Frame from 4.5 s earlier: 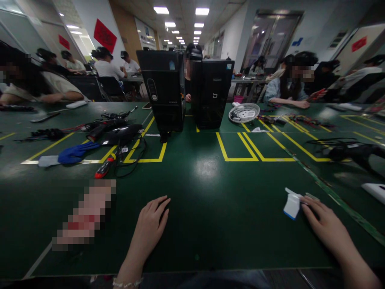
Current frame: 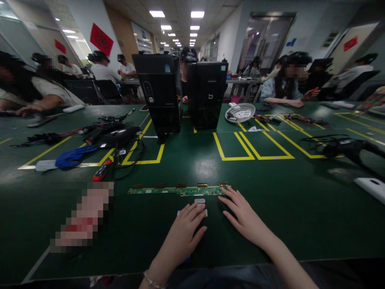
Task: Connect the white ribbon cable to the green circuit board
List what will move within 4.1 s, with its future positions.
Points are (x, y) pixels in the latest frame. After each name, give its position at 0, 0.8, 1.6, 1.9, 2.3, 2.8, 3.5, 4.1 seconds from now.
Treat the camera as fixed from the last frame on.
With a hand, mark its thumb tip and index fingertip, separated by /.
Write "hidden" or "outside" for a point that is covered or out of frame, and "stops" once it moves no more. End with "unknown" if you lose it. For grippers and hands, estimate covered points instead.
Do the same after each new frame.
left hand: (204, 227)/(209, 212) (203, 224)/(207, 207) (208, 224)/(207, 204) stops
right hand: (226, 211)/(218, 198) (212, 201)/(207, 183) (215, 192)/(211, 185) (215, 192)/(211, 185) (215, 192)/(211, 185) (215, 192)/(210, 185) (212, 193)/(210, 185) (216, 203)/(208, 194)

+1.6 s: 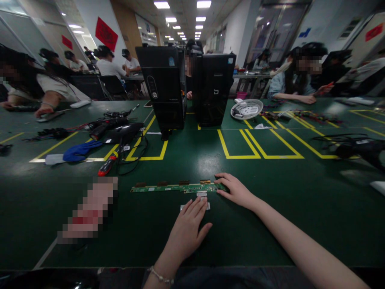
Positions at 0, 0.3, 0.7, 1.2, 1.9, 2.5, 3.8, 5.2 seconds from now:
white ribbon cable: (194, 206) (194, 206) (194, 206) (195, 206) (195, 205) (194, 205) (194, 205) (190, 214)
left hand: (210, 223)/(210, 202) (211, 224)/(211, 203) (211, 223)/(211, 203) (211, 221)/(211, 202) (209, 220)/(211, 201) (209, 220)/(209, 202) (209, 220)/(209, 201) (168, 205)/(173, 199)
right hand: (218, 191)/(214, 183) (218, 191)/(215, 184) (218, 191)/(214, 183) (218, 191)/(214, 183) (215, 191)/(213, 183) (219, 202)/(211, 192) (219, 202)/(211, 193) (208, 196)/(202, 196)

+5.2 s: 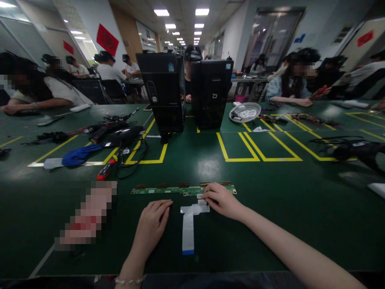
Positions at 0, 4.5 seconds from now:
white ribbon cable: (189, 218) (319, 196)
long green circuit board: (183, 190) (332, 188)
right hand: (208, 200)/(202, 199) (346, 225)/(344, 215)

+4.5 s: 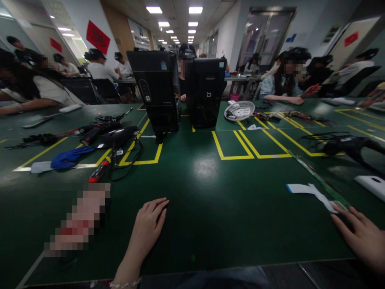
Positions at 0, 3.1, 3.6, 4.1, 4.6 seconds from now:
white ribbon cable: (310, 190) (186, 233) (186, 233) (189, 229) (196, 218)
long green circuit board: (322, 182) hidden (231, 188) (190, 188) (184, 189)
left hand: (164, 210)/(168, 201) (165, 210)/(170, 201) (164, 209)/(169, 202) (193, 227)/(200, 216) (207, 227)/(212, 213)

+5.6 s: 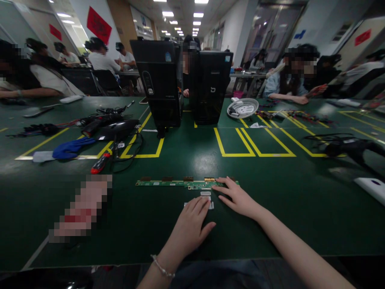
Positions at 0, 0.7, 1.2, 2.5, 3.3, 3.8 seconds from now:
white ribbon cable: (197, 206) (197, 204) (197, 205) (194, 214) stops
left hand: (213, 223)/(212, 202) (213, 220)/(211, 201) (213, 221)/(213, 200) (207, 218)/(212, 201) (210, 220)/(212, 201) (192, 212)/(199, 198)

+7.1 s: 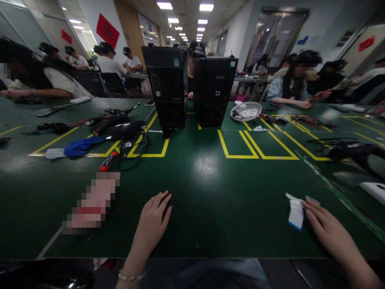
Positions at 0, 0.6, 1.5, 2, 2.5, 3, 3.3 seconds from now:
white ribbon cable: (296, 210) (186, 220) stops
long green circuit board: (334, 191) (334, 191) (328, 183) (310, 191) (293, 200) (222, 184) (206, 183)
right hand: (305, 211)/(299, 202) (193, 239)/(187, 212) (334, 207)/(351, 211) unknown

